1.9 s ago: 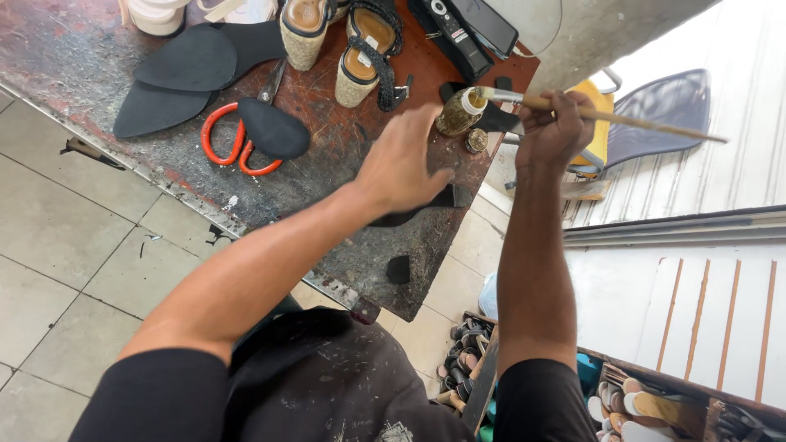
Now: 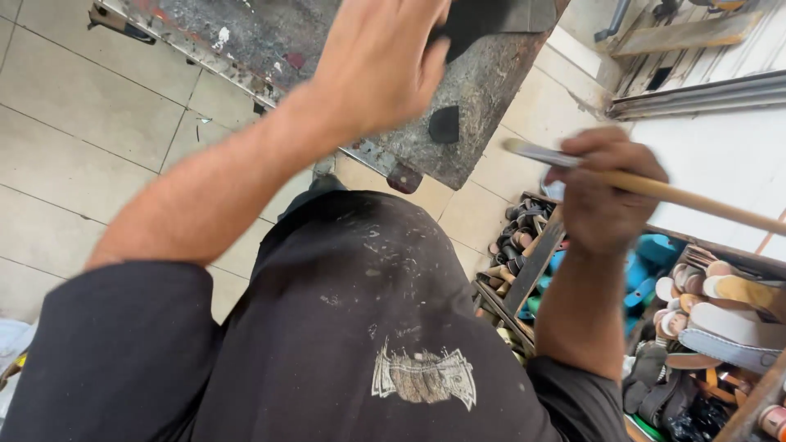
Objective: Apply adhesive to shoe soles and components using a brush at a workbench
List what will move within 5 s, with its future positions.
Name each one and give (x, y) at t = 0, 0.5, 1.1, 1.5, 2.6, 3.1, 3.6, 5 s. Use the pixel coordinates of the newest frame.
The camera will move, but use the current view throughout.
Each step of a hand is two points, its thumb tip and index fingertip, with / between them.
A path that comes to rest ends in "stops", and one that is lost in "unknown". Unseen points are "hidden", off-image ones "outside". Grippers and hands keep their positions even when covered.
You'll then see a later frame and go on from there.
long wooden glue brush: (657, 190) (607, 162) (616, 96) (610, 129) (612, 152) (619, 115) (614, 155) (602, 139)
left hand: (441, 42)/(431, 25) (402, 135)/(415, 107) (417, 132)/(420, 101) (412, 131)/(416, 105) (412, 157)/(425, 129) (408, 158)/(424, 130) (409, 156)/(424, 130) (383, 152)/(395, 120)
right hand: (584, 174)/(588, 167) (473, 136)/(484, 135) (486, 95)/(503, 94) (478, 106)/(494, 107) (473, 147)/(486, 152) (486, 99)/(506, 99) (487, 132)/(507, 133) (470, 130)/(484, 131)

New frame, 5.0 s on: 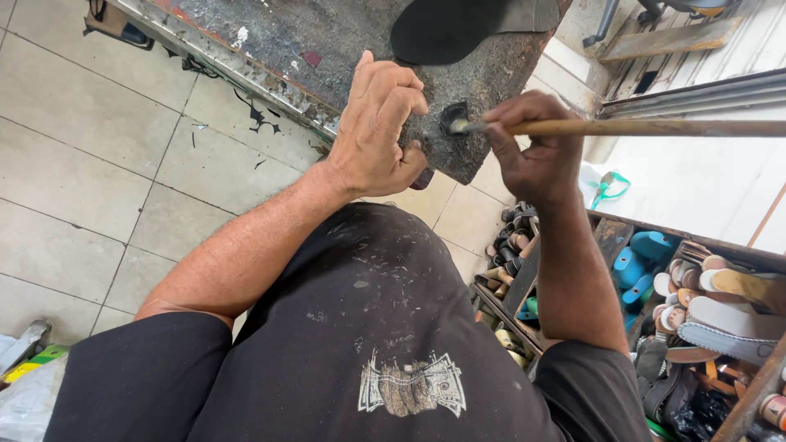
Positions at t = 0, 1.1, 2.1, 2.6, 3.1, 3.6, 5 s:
long wooden glue brush: (620, 128) (627, 153) (667, 188) (680, 284) (677, 334) (635, 250) outside
small black heel piece: (454, 119) (458, 120) (458, 116) (491, 29) outside outside outside
left hand: (403, 146)/(417, 113) (421, 154)/(445, 127) (453, 153)/(444, 127) (469, 75)/(484, 32) outside (413, 126)/(412, 67) outside
right hand: (488, 123)/(503, 123) (492, 137)/(503, 145) (535, 165)/(547, 171) (569, 230)/(582, 240) (588, 276)/(600, 282) (547, 214)/(578, 208) outside

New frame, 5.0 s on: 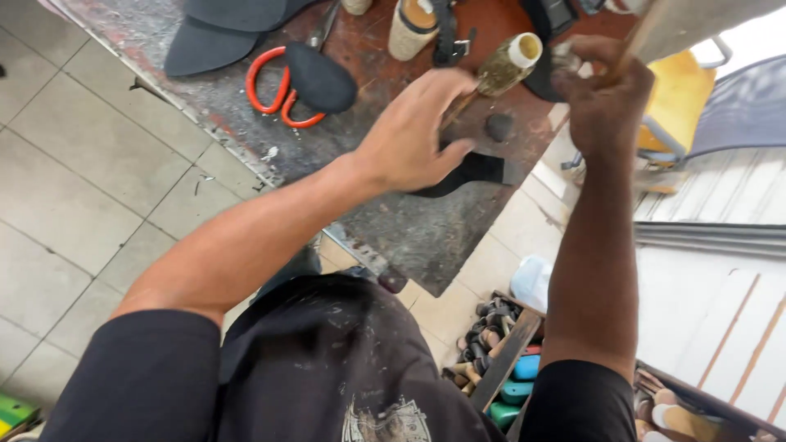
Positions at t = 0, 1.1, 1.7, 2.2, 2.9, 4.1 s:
long wooden glue brush: (639, 39) outside (510, 103) (412, 195) (370, 99) (370, 99)
glue jar lid: (565, 59) (528, 17) (530, 31) stops
black oval sole pad: (321, 77) (321, 77) (321, 77) (321, 77) (320, 88) (322, 285)
left hand: (473, 142)/(473, 90) (508, 66)/outside (233, 211)/(220, 193) (190, 189)/(177, 172) (303, 103)/(336, 56) (221, 66)/outside
right hand: (555, 76)/(571, 49) (518, 26)/(537, 22) (481, 147)/(486, 122) (368, 231)/(409, 196) (335, 266)/(348, 250) (327, 305)/(336, 298)

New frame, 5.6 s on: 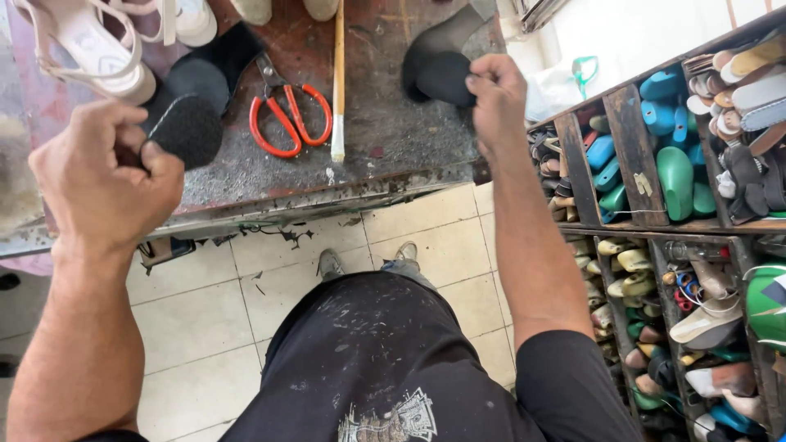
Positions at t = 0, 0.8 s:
black oval sole pad: (185, 131) (334, 147)
left hand: (139, 147)/(134, 116) (295, 155)/(284, 141)

